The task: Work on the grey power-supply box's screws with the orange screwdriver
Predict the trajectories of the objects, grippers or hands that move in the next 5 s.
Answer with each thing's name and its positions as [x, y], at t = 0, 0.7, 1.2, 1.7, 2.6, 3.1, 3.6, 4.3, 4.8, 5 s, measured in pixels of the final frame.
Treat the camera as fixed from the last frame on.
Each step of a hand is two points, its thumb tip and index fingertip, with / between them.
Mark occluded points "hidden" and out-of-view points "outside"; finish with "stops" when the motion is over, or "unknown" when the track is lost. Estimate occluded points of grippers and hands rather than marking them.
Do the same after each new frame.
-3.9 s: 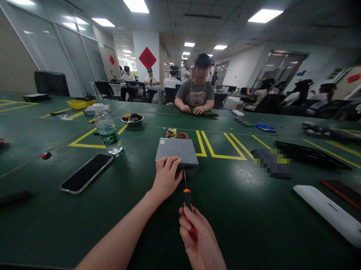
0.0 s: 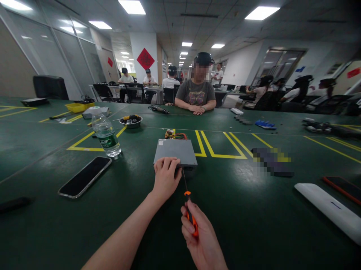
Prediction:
orange and black screwdriver: [189, 203] [190, 204] [202, 206] [203, 202] [208, 202] [204, 202] [201, 200] [203, 197] [199, 200] [211, 197]
right hand: [191, 199]/[186, 203] [193, 200]/[185, 203] [206, 202]/[196, 205] [199, 208]/[202, 204] [205, 215]/[208, 195] [206, 227]/[195, 217] [206, 242]/[198, 219] [207, 222]/[201, 212] [208, 220]/[209, 219] [223, 223]/[217, 218]

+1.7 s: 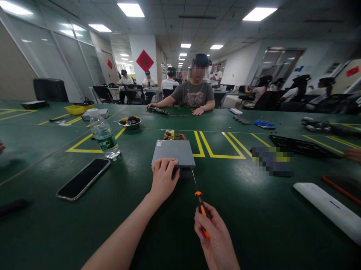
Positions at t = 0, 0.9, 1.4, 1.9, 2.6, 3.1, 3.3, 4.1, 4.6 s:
orange and black screwdriver: [201, 203] [205, 203] [202, 203] [199, 201] [201, 198] [197, 202] [208, 198] [211, 194] [199, 200]
right hand: [196, 209]/[199, 205] [203, 216]/[205, 196] [204, 229]/[193, 218] [203, 244]/[196, 220] [205, 223]/[199, 213] [206, 222]/[207, 220] [220, 224]/[214, 219] [219, 216]/[212, 208] [202, 232]/[194, 221]

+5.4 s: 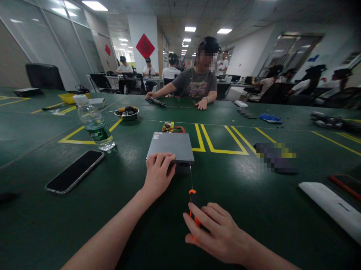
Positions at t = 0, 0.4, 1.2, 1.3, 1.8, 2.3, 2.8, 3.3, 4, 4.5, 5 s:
orange and black screwdriver: [193, 200] [194, 198] [190, 200] [192, 200] [193, 200] [190, 200] [193, 201] [193, 200] [184, 201] stops
right hand: [190, 235]/[184, 219] [197, 239]/[189, 218] [187, 232]/[186, 224] [189, 233]/[191, 226] [191, 232]/[191, 223] [187, 237]/[185, 218] [190, 235]/[186, 220] [193, 238]/[186, 220] [189, 242]/[181, 224] [186, 239]/[179, 221] [183, 237]/[172, 220]

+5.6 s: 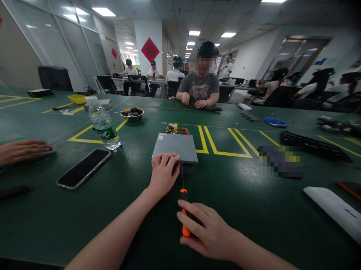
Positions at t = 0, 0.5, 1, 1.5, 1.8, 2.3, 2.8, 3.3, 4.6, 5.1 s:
right hand: [184, 239]/[179, 217] [185, 237]/[177, 217] [184, 237]/[181, 224] [179, 234]/[181, 225] [179, 233]/[174, 221] [179, 238]/[176, 220] [181, 236]/[177, 221] [183, 238]/[177, 217] [183, 236]/[181, 221] [182, 238]/[180, 220]

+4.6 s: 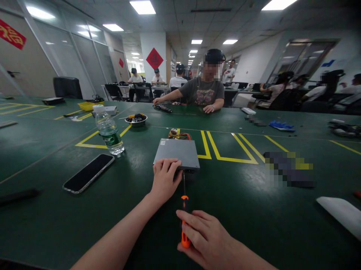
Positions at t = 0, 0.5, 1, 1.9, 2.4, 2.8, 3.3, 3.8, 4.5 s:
orange and black screwdriver: [185, 205] [186, 206] [186, 205] [186, 204] [184, 204] [184, 204] [196, 209] [203, 208] [203, 205]
right hand: [184, 247]/[181, 230] [183, 249]/[181, 229] [186, 245]/[185, 231] [186, 245]/[184, 232] [183, 247]/[181, 229] [181, 250]/[177, 226] [199, 255]/[194, 237] [205, 250]/[202, 232] [207, 245]/[202, 227]

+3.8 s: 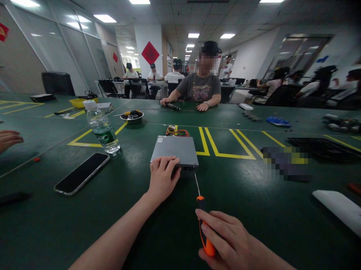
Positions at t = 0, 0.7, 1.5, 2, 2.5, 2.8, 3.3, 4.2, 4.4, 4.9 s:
right hand: [205, 250]/[202, 231] [207, 244]/[201, 227] [200, 244]/[201, 233] [203, 250]/[201, 231] [206, 252]/[203, 225] [208, 248]/[196, 224] [206, 250]/[197, 223] [200, 251]/[197, 226] [202, 245]/[192, 224] [198, 246]/[191, 224]

